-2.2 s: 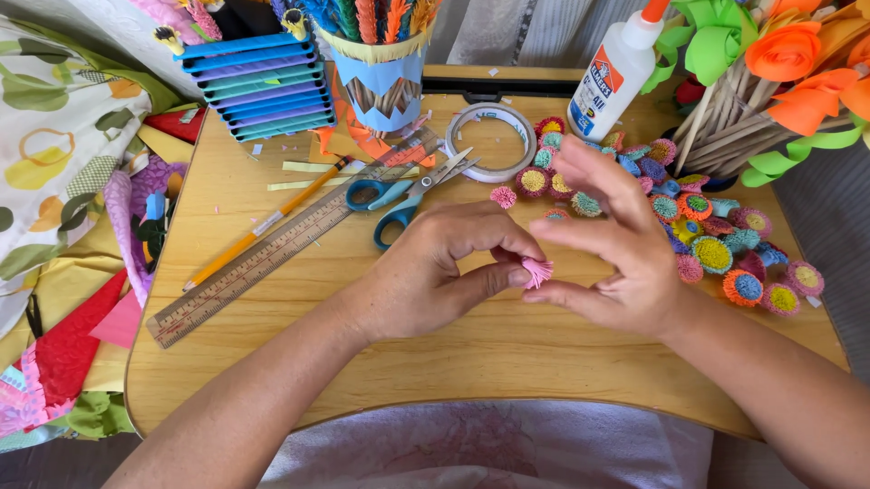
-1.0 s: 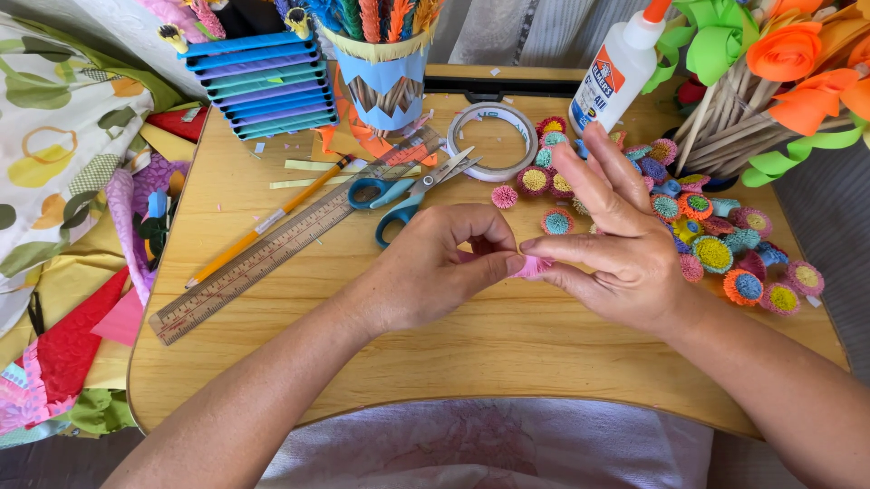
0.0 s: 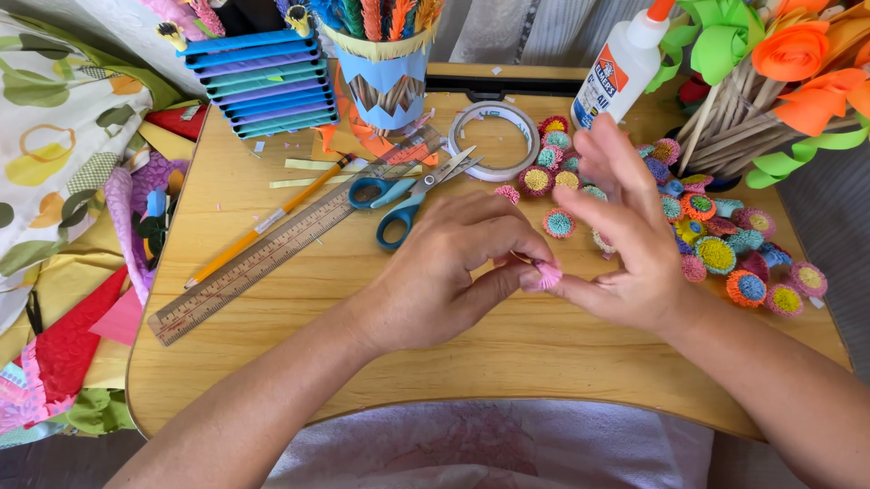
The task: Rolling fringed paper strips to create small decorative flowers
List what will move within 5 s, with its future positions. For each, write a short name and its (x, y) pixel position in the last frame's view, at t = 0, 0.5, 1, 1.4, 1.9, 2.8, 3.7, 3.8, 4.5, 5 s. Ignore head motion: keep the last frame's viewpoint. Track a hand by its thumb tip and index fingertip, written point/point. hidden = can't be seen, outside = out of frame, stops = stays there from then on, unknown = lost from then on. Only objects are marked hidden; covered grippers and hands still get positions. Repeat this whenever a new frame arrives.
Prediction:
pink fringed paper strip roll: (546, 277) (541, 276) (539, 265) (534, 265) (548, 304) (556, 281) (543, 280) (544, 288) (545, 269) (546, 259)
left hand: (550, 272)/(548, 270) (547, 269)/(527, 264) (536, 266)/(514, 273) (523, 259)/(503, 266) (541, 300)/(554, 286) (548, 271)/(536, 266) (532, 268)/(513, 269) (546, 279)/(515, 276) (541, 262)/(538, 252) (546, 256)/(524, 259)
right hand: (535, 274)/(561, 193) (540, 265)/(536, 261) (533, 258)/(535, 244) (528, 263)/(535, 247) (540, 310)/(535, 287) (551, 271)/(545, 266) (543, 275)/(544, 264) (541, 286)/(541, 269) (544, 266)/(554, 249) (542, 247)/(546, 238)

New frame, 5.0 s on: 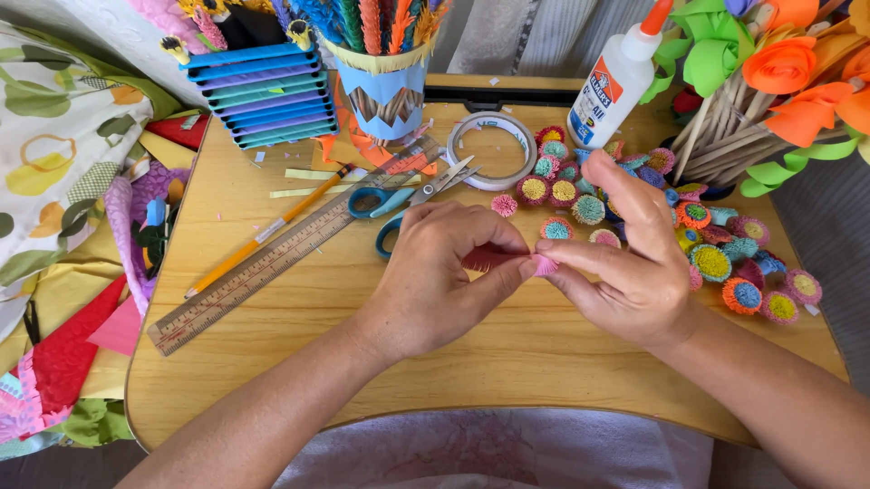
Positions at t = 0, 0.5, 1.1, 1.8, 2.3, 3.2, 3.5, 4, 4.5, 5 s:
pink fringed paper strip roll: (542, 266) (535, 274) (544, 302) (544, 271) (535, 273) (538, 282) (535, 268) (535, 264) (541, 284) (546, 294)
left hand: (542, 263)/(520, 266) (524, 265)/(505, 273) (539, 292)/(551, 295) (542, 264)/(533, 262) (524, 262)/(508, 269) (533, 280)/(548, 280) (531, 264)/(533, 256) (533, 257)/(517, 257) (535, 272)/(519, 274) (538, 286)/(559, 289)
right hand: (538, 254)/(543, 246) (532, 267)/(536, 257) (535, 307)/(543, 264) (538, 265)/(542, 251) (532, 268)/(537, 256) (533, 284)/(535, 261) (531, 263)/(532, 246) (532, 258)/(537, 245) (537, 286)/(540, 261) (539, 302)/(544, 275)

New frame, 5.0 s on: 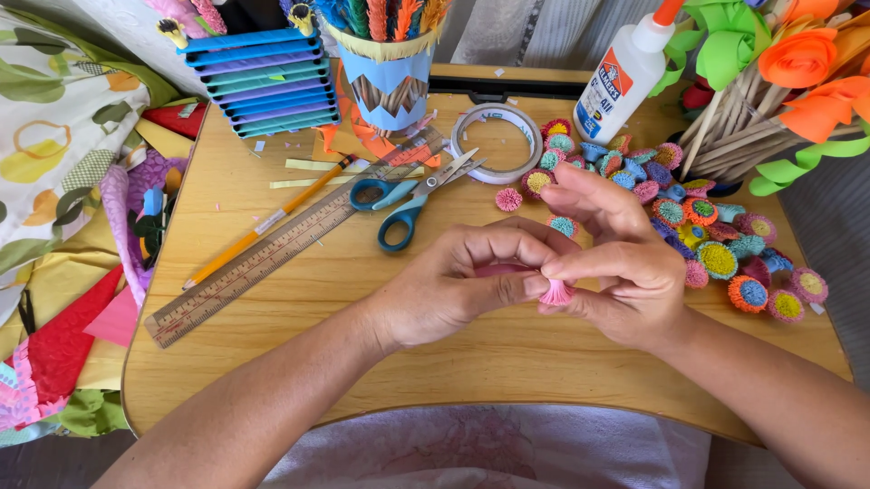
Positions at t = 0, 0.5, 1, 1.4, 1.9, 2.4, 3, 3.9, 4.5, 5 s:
pink fringed paper strip roll: (555, 292) (544, 266) (544, 255) (543, 276) (556, 304) (547, 265) (548, 254) (549, 285) (543, 264) (546, 257)
left hand: (547, 284)/(568, 287) (543, 256)/(542, 258) (536, 247)/(524, 248) (535, 261)/(521, 266) (541, 295)/(567, 291) (538, 258)/(539, 253) (549, 252)/(526, 255) (542, 279)/(564, 274) (542, 251)/(548, 250) (539, 253)/(527, 251)
right hand: (546, 300)/(552, 272) (539, 264)/(543, 242) (538, 251)/(546, 236) (538, 275)/(542, 259) (552, 303)/(554, 282) (542, 256)/(544, 245) (545, 241)/(552, 231) (546, 283)/(550, 262) (541, 251)/(541, 243) (541, 247)/(545, 239)

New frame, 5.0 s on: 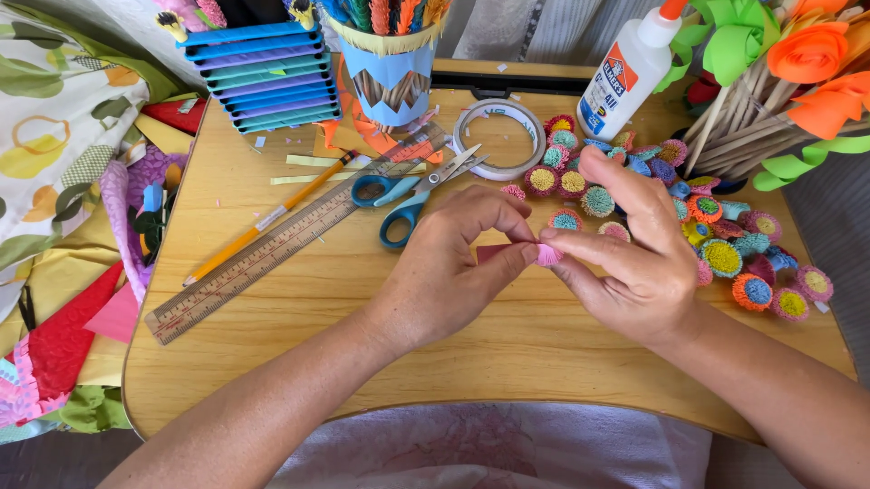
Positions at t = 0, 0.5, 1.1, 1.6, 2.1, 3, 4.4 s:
left hand: (540, 250)/(528, 248) (533, 257)/(527, 260) (544, 257)/(554, 262) (534, 234)/(530, 233) (525, 245)/(527, 246) (552, 251)/(551, 243) (545, 246)/(542, 231)
right hand: (542, 244)/(546, 236) (536, 268)/(547, 249) (542, 260)/(552, 238) (542, 244)/(551, 228) (539, 249)/(549, 235) (550, 257)/(570, 244) (547, 247)/(552, 244)

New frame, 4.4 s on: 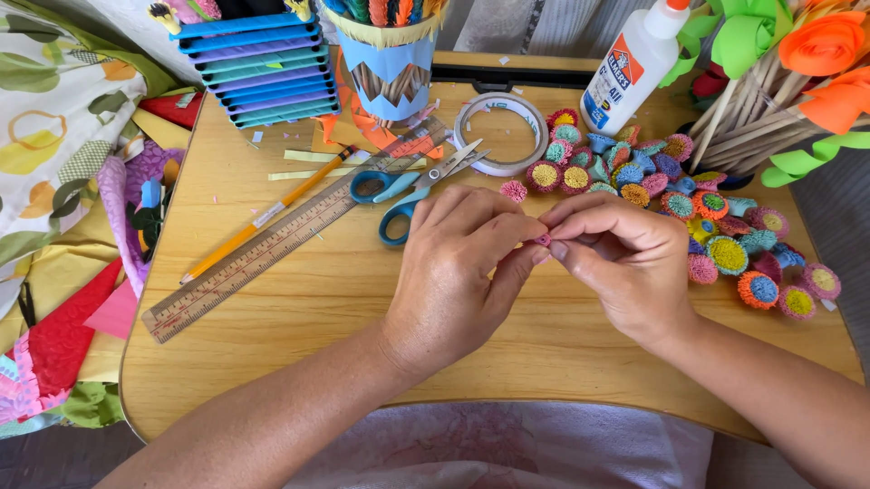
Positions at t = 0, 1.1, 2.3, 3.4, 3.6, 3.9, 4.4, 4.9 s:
pink fringed paper strip roll: (544, 240) (532, 230) (541, 222) (542, 239) (542, 247) (544, 267) (542, 287) (536, 273)
left hand: (546, 244)/(543, 229) (525, 224)/(521, 225) (527, 247)/(516, 252) (530, 224)/(512, 233) (519, 226)/(518, 236) (516, 229)/(514, 252) (514, 248)/(517, 267) (531, 247)/(522, 253)
right hand: (549, 245)/(554, 242) (546, 247)/(542, 222) (561, 218)/(566, 212) (560, 234)/(561, 223) (560, 244)/(556, 229) (559, 264)/(559, 252) (557, 287)/(556, 273) (551, 271)/(542, 262)

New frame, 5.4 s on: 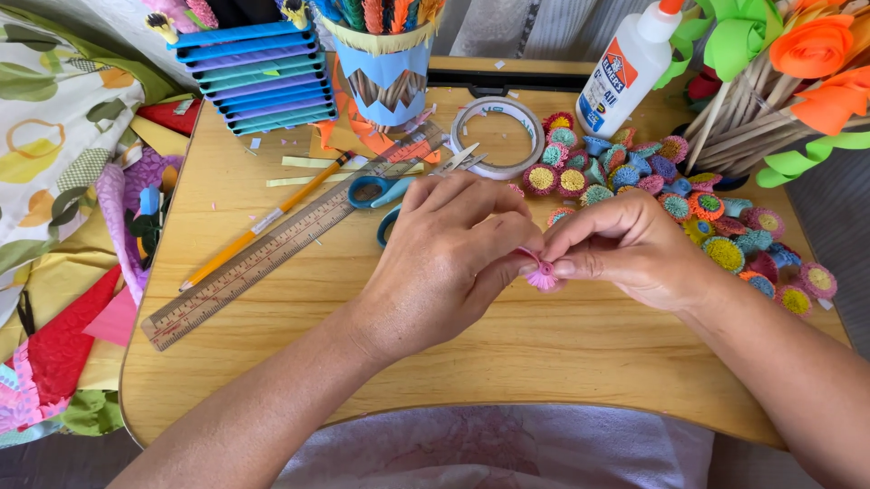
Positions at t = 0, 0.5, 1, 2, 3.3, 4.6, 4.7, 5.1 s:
pink fringed paper strip roll: (542, 274) (553, 318) (548, 304) (525, 225) (541, 239) (550, 246) (552, 247) (560, 251)
left hand: (539, 252)/(538, 248) (541, 296)/(573, 307) (545, 278)/(558, 289) (506, 211)/(503, 208) (519, 217)/(524, 233) (525, 232)/(529, 233) (528, 233)/(535, 235) (526, 237)/(542, 240)
right hand: (556, 271)/(546, 259) (564, 304)/(559, 303) (560, 290)/(532, 267) (547, 248)/(532, 215) (556, 235)/(555, 218) (543, 263)/(545, 240) (544, 262)/(549, 240) (550, 263)/(552, 244)

